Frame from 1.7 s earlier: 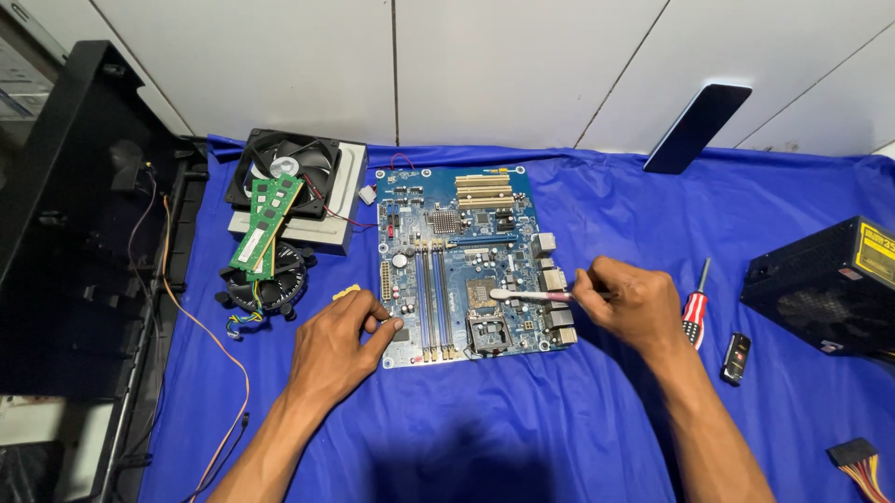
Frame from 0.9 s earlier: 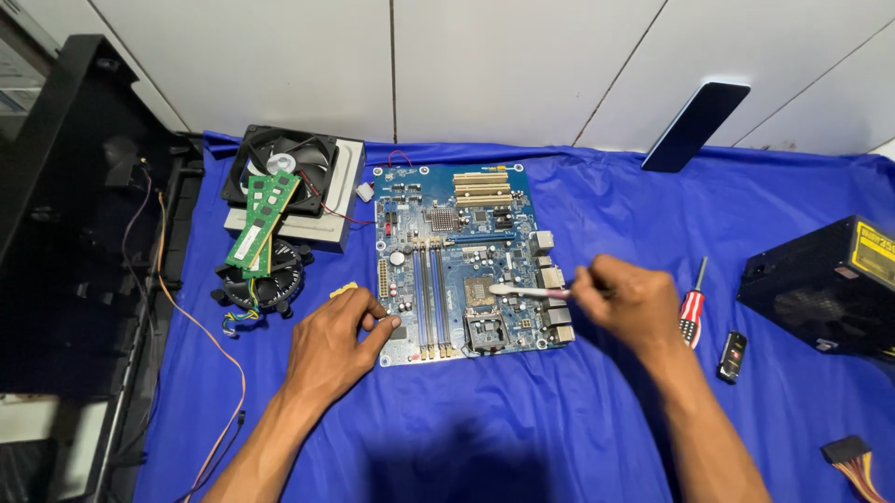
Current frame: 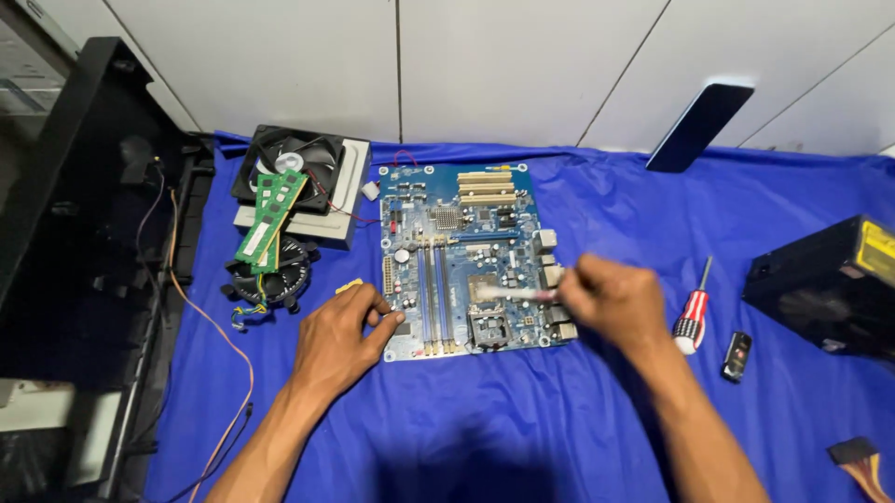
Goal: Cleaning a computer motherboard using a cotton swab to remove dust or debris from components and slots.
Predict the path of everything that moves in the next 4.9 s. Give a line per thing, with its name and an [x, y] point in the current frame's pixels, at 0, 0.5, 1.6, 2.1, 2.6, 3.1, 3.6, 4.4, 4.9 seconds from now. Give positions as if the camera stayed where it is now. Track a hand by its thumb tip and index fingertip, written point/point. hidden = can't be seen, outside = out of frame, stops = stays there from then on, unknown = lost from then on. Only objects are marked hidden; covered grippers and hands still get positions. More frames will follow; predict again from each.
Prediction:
white and pink toothbrush: [526, 293] [511, 285] [407, 256] [395, 242] [389, 263] [374, 340] [374, 351] [421, 348] [402, 296]
left hand: [401, 318]/[381, 315] [405, 315]/[388, 305] [385, 274]/[389, 262] [383, 256]/[385, 253] [374, 275]/[376, 272] [353, 347]/[359, 343] [352, 355]/[359, 353] [395, 357]/[402, 355] [383, 317]/[385, 315]
right hand: [569, 271]/[593, 292] [562, 267]/[578, 290] [569, 242]/[614, 196] [560, 248]/[621, 199] [534, 314]/[541, 227] [513, 324]/[538, 217] [516, 320]/[537, 219] [519, 316]/[532, 223] [518, 316]/[530, 225]

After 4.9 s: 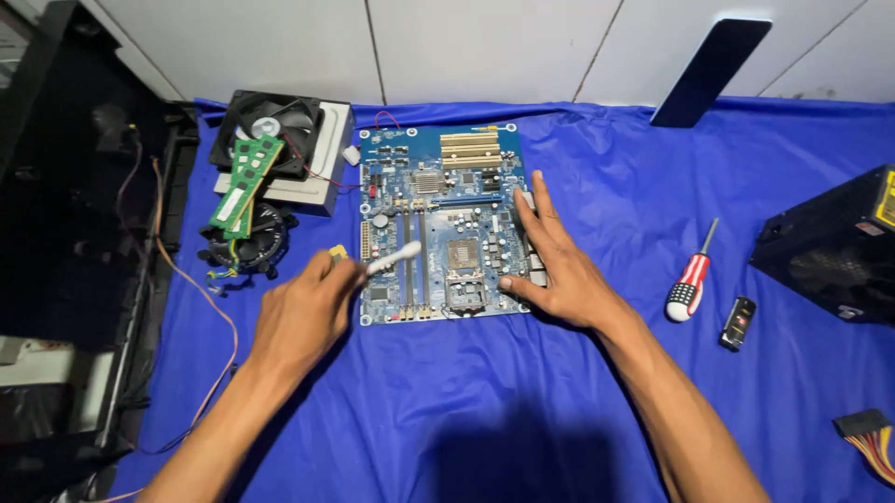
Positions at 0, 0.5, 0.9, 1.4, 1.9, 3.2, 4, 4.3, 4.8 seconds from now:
white and pink toothbrush: [379, 263] [386, 281] [419, 249] [410, 252] [426, 245] [417, 263] [419, 258] [400, 271] [418, 219]
left hand: [359, 283]/[361, 282] [367, 285]/[367, 285] [405, 259]/[407, 259] [397, 261]/[397, 261] [409, 251]/[411, 252] [402, 267]/[404, 269] [396, 259]/[400, 259] [378, 271]/[376, 271] [408, 226]/[409, 224]
right hand: [498, 284]/[511, 189] [500, 274]/[506, 193] [503, 273]/[506, 196] [504, 272]/[505, 197] [504, 271]/[504, 199] [503, 271]/[499, 202] stops

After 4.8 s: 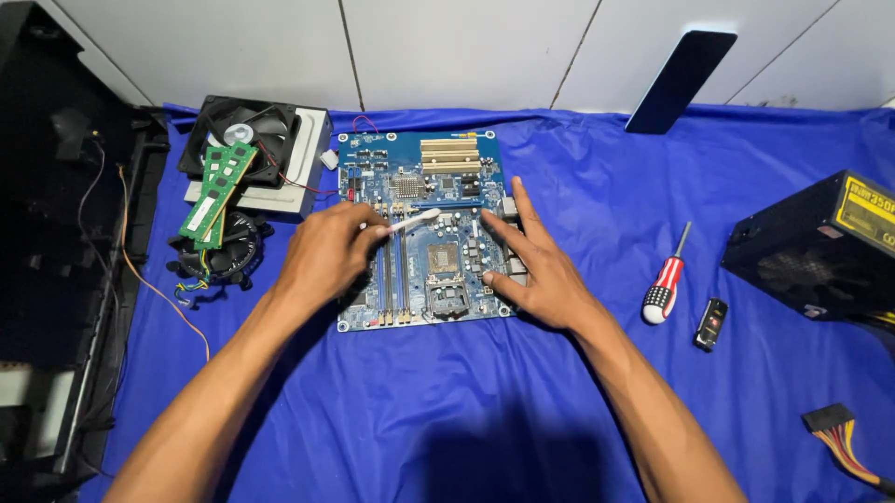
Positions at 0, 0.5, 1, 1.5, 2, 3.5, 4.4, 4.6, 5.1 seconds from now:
white and pink toothbrush: [397, 226] [381, 227] [393, 270] [408, 274] [409, 273] [383, 286] [413, 314] [405, 294] [397, 314]
metal CPU socket cover: [447, 300] [447, 300] [447, 300] [447, 300] [447, 300] [447, 300] [445, 293] [440, 254] [440, 254]
left hand: [387, 233]/[388, 231] [363, 229]/[363, 226] [374, 275]/[371, 275] [393, 287]/[390, 284] [393, 284]/[394, 281] [364, 296]/[364, 296] [393, 317]/[392, 319] [385, 306]/[382, 306] [382, 324]/[380, 323]

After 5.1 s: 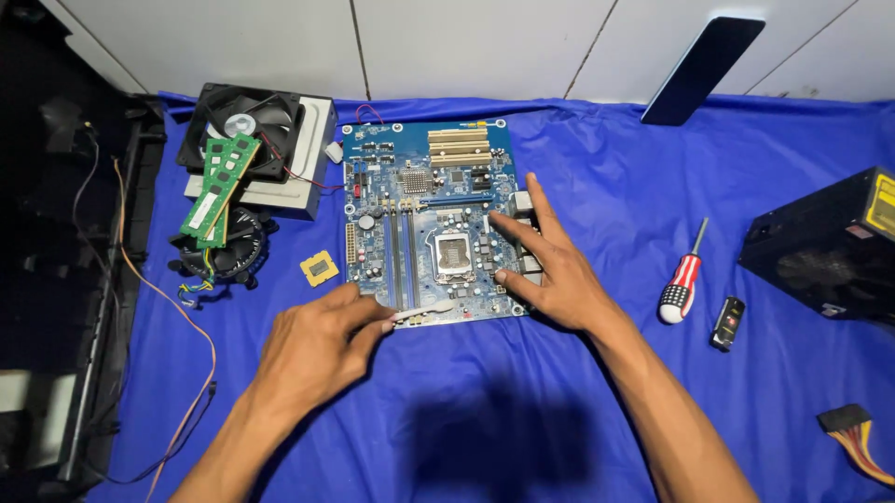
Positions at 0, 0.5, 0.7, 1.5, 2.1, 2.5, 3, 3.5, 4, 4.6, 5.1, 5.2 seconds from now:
white and pink toothbrush: [408, 314] [448, 326] [441, 315] [388, 306] [417, 281] [428, 299] [419, 293] [343, 299] [326, 323] [335, 311] [314, 299] [313, 301]
left hand: [393, 325]/[391, 324] [424, 344]/[431, 332] [419, 330]/[424, 320] [366, 315]/[366, 312] [401, 299]/[403, 301] [409, 306]/[409, 308] [401, 306]/[401, 305] [325, 317]/[329, 307] [301, 334]/[304, 331] [311, 324]/[316, 320] [293, 316]/[297, 304] [292, 318]/[299, 309]

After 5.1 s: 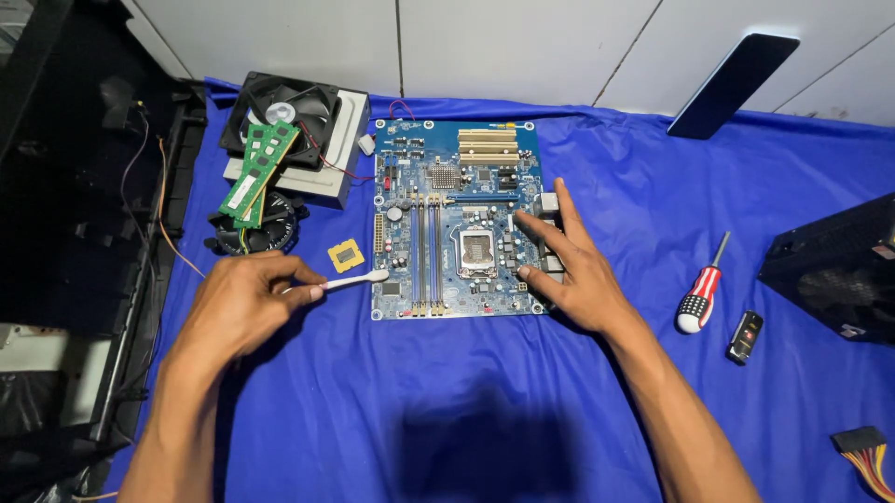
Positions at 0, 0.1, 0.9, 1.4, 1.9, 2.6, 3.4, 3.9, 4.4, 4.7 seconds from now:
white and pink toothbrush: [338, 284] [337, 286] [330, 271] [366, 237] [367, 172] [442, 210] [469, 180] [490, 161] [487, 170] [496, 164]
left hand: [317, 299]/[322, 287] [316, 300]/[323, 293] [312, 287]/[314, 279] [355, 260]/[350, 255] [364, 216]/[366, 206] [400, 224]/[404, 207] [412, 287]/[418, 259] unknown
right hand: [522, 274]/[514, 214] [522, 272]/[516, 214] [522, 270]/[518, 213] [519, 273]/[514, 212] [506, 248]/[506, 204] [453, 274]/[445, 217] [502, 229]/[488, 190] [526, 174]/[521, 162] stops

